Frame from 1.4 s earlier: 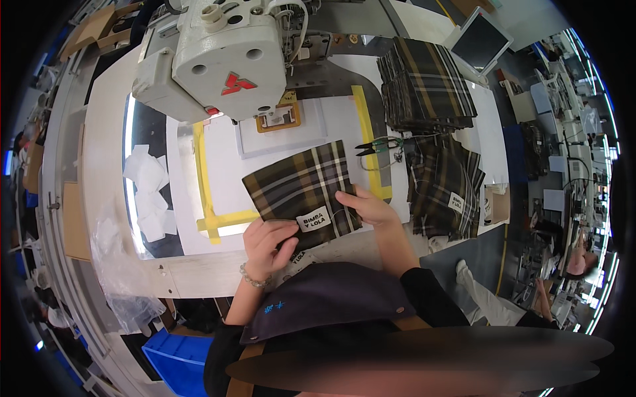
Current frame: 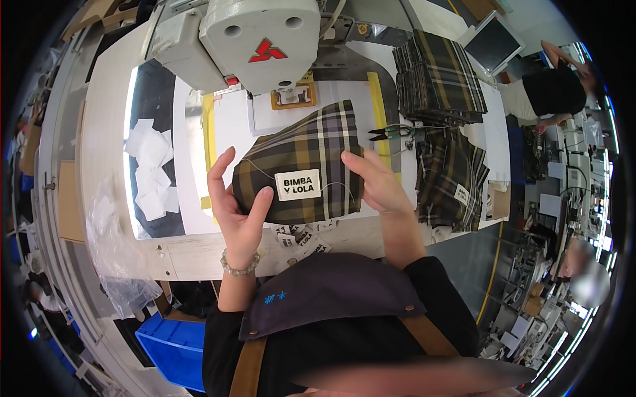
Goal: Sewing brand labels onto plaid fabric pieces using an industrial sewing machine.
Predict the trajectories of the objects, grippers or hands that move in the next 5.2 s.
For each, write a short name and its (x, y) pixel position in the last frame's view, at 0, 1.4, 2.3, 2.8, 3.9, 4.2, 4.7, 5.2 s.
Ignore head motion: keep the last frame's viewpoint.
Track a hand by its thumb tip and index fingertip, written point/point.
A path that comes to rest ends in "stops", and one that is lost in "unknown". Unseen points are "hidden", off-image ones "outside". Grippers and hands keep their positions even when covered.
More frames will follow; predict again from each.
plaid fabric piece with brand label: (301, 169) (286, 212) (302, 225) (292, 224) (305, 206) (312, 191) (346, 168) (445, 190)
left hand: (268, 189)/(227, 148) (264, 230)/(229, 201) (274, 245)/(239, 220) (257, 252)/(220, 222) (276, 220)/(252, 196) (279, 205)/(261, 181) (279, 189)/(265, 165) (233, 178)/(232, 162)
right hand: (342, 154)/(320, 152) (303, 216)/(305, 179) (308, 230)/(328, 195) (328, 239)/(340, 185) (346, 204)/(362, 153) (359, 187)/(381, 135) (386, 173)/(403, 123) (479, 195)/(496, 175)

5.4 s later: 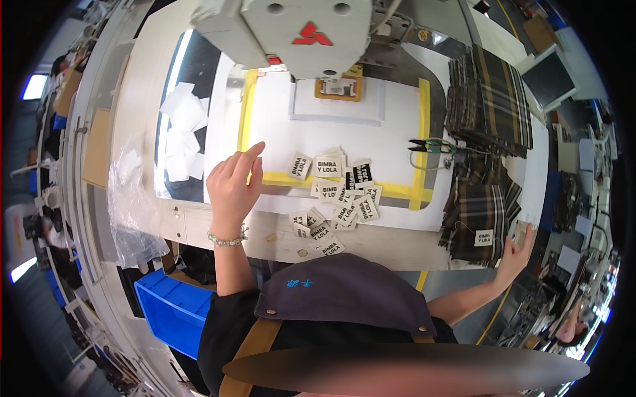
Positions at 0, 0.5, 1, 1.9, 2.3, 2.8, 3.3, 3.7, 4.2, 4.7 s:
small white backing sheet: hidden hidden (196, 160) (343, 129) (334, 120) (333, 122) (334, 115) stops
left hand: (254, 158)/(259, 144) (195, 176)/(188, 154) (202, 169)/(203, 158) (339, 137)/(352, 117) (322, 123)/(329, 119) (314, 133)/(325, 126) (313, 130)/(322, 122) (314, 126)/(319, 120) (329, 146)/(336, 128) (332, 141)/(334, 126)
right hand: (510, 239)/(530, 225) (515, 219)/(530, 207) (487, 183)/(504, 163) (339, 134)/(341, 132) (345, 123)/(345, 120) (342, 136)/(342, 128) (347, 134)/(343, 125) stops

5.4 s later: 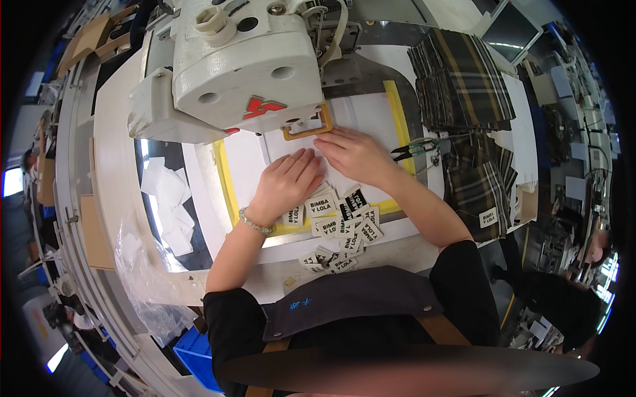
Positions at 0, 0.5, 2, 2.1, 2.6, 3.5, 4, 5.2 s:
small white backing sheet: (307, 142) (307, 135) (307, 132) (307, 131) (307, 131) (307, 131) hidden (311, 125)
left hand: (318, 175)/(316, 159) (318, 172)/(314, 153) (314, 169)/(313, 151) (314, 168)/(314, 151) (310, 165)/(309, 148) (312, 165)/(312, 152) (334, 162)/(325, 123) (312, 258)/(295, 229)
right hand: (330, 156)/(321, 143) (330, 160)/(318, 146) (324, 159)/(315, 144) (323, 158)/(315, 141) (322, 159)/(314, 143) (326, 156)/(319, 144) (328, 162)/(320, 146) (434, 221)/(436, 209)

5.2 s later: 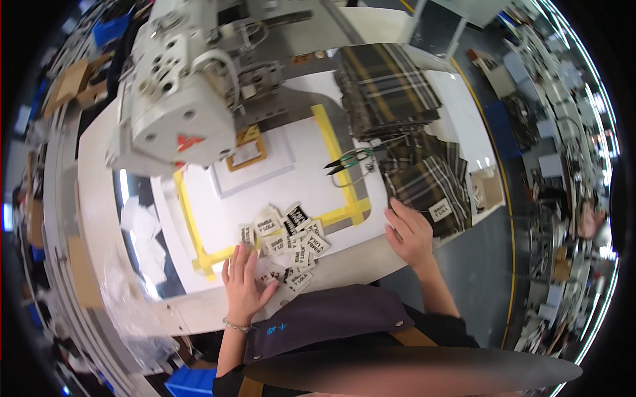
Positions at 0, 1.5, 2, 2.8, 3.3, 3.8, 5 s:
plaid fabric piece without label: (391, 83) (391, 83) (398, 82) (400, 82) (407, 67) (331, 142) (306, 172)
left hand: (276, 279)/(255, 252) (355, 157)/(364, 145) (397, 115)/(378, 101) (389, 117)/(377, 104) (388, 77)/(388, 74) (302, 174)/(301, 173) (279, 215)/(276, 213)
right hand: (386, 227)/(384, 215) (414, 118)/(417, 109) (411, 114)/(414, 110) (409, 116)/(413, 112) (433, 107)/(444, 81) (366, 152)/(364, 126) (372, 72)/(369, 53)

